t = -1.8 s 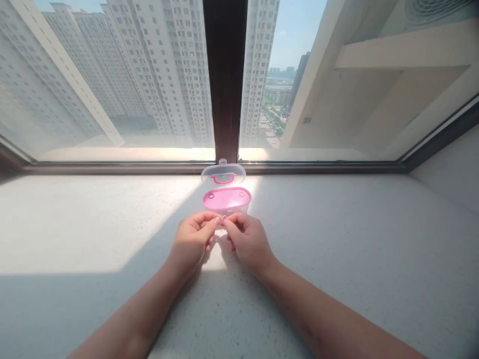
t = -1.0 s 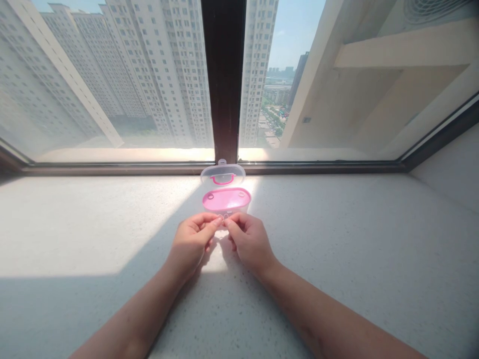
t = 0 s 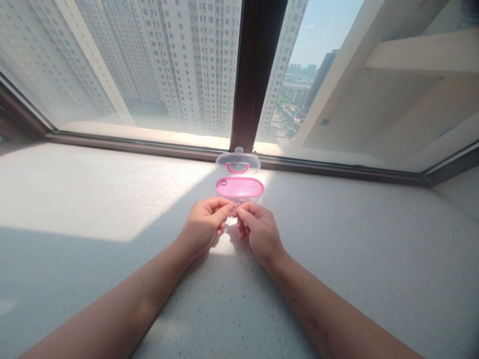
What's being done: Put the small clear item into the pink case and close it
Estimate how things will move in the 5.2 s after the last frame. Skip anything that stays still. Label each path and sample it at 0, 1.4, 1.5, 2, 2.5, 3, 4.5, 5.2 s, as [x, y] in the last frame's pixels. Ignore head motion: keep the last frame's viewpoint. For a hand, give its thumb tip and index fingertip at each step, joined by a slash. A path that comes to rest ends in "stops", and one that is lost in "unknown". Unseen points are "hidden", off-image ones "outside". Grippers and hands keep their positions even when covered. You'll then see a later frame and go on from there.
small clear ring-like item: [237, 205] [235, 206] [235, 208] [232, 210] [229, 212] [230, 212] [230, 213] [225, 219]
small clear ring-like item: [234, 205] [232, 204] [228, 197] [225, 183] [229, 189] stops
left hand: [238, 205]/[237, 213] [234, 202]/[228, 207] [231, 198]/[224, 202] [225, 184]/[219, 187] [229, 189]/[222, 192] [225, 178]/[217, 186] [209, 207]/[208, 210] [226, 216]/[219, 209]
right hand: [239, 210]/[236, 219] [235, 208]/[235, 221] [236, 208]/[235, 220] [234, 211]/[236, 223] [231, 215]/[233, 226] [232, 214]/[233, 224] [232, 213]/[235, 226] [228, 221]/[226, 227]

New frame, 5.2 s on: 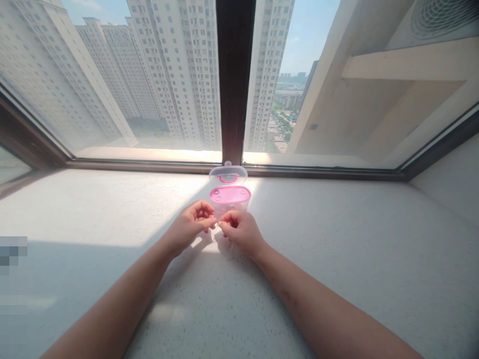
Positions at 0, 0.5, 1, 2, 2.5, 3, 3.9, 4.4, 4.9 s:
small clear ring-like item: [219, 222] [227, 217] [220, 218] [223, 215] stops
left hand: [218, 219]/[213, 214] [189, 206]/[189, 204] [193, 205]/[194, 207] [219, 221]/[218, 217] [221, 216]/[219, 217] stops
right hand: [221, 224]/[220, 229] [229, 222]/[230, 222] [222, 221]/[224, 225] [225, 214]/[228, 222] [224, 215]/[227, 221] [226, 216]/[227, 221] [224, 220]/[224, 224] [224, 220]/[224, 225] [225, 217]/[228, 223]

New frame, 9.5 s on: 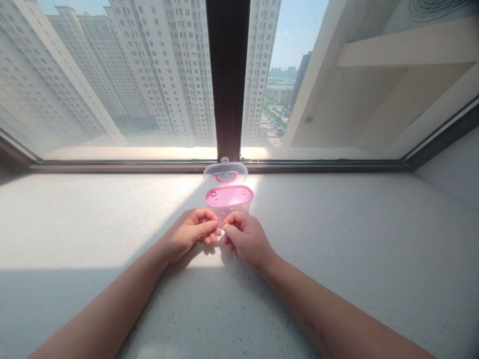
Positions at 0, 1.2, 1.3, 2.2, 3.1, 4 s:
small clear ring-like item: [222, 224] [218, 224] [219, 224] [220, 222] [250, 198] [245, 202]
left hand: [221, 222]/[217, 227] [219, 226]/[212, 228] [219, 225]/[212, 229] [219, 222]/[215, 227] [221, 228]/[219, 232] [223, 223]/[200, 185]
right hand: [225, 228]/[225, 232] [222, 227]/[218, 236] [222, 227]/[214, 235] [220, 224]/[222, 229] [253, 202]/[251, 200] [248, 205]/[247, 205]

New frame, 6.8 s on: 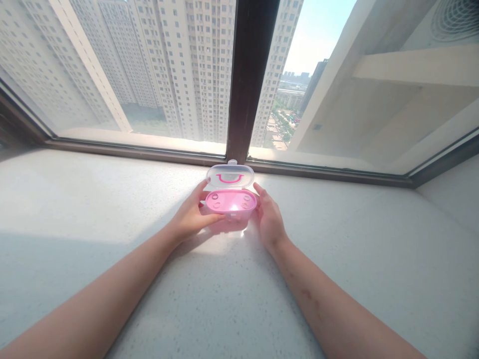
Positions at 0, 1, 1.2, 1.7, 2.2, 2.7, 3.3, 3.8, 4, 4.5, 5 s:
left hand: [226, 216]/[212, 179] [222, 209]/[223, 188] [220, 203]/[221, 188] [217, 201]/[221, 186] [219, 203]/[227, 193] [220, 203]/[230, 198] [228, 217]/[231, 197] [227, 219]/[231, 198] [226, 219]/[230, 197] [223, 218]/[229, 197] [219, 217]/[230, 196]
right hand: [263, 191]/[252, 182] [246, 200]/[246, 188] [245, 200]/[244, 187] [247, 199]/[239, 187] [244, 200]/[238, 188] [243, 200]/[237, 188] [228, 220]/[233, 195] [229, 220]/[233, 195] [230, 219]/[233, 195] [228, 221]/[232, 193] [237, 207]/[231, 194]

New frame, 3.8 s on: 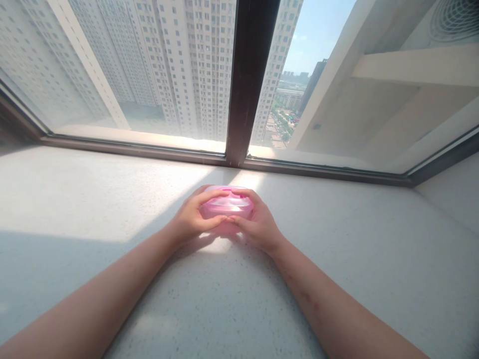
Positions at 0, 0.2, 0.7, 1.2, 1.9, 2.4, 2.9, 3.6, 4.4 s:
pink case with clear hinged lid: [227, 206] [226, 207] [227, 207] [227, 206] [230, 205] [231, 204] [231, 204] [230, 205] [252, 190]
left hand: [226, 216]/[230, 195] [225, 217]/[229, 195] [223, 216]/[229, 195] [218, 215]/[229, 194] [217, 211]/[229, 193] [220, 213]/[229, 193] [219, 211]/[231, 192] [217, 217]/[230, 191] [213, 204]/[215, 185]
right hand: [229, 218]/[233, 193] [229, 217]/[232, 193] [227, 218]/[232, 190] [237, 204]/[230, 192] [226, 219]/[227, 194] [226, 219]/[228, 194] [229, 215]/[228, 194] [230, 218]/[230, 196] [253, 204]/[256, 185]

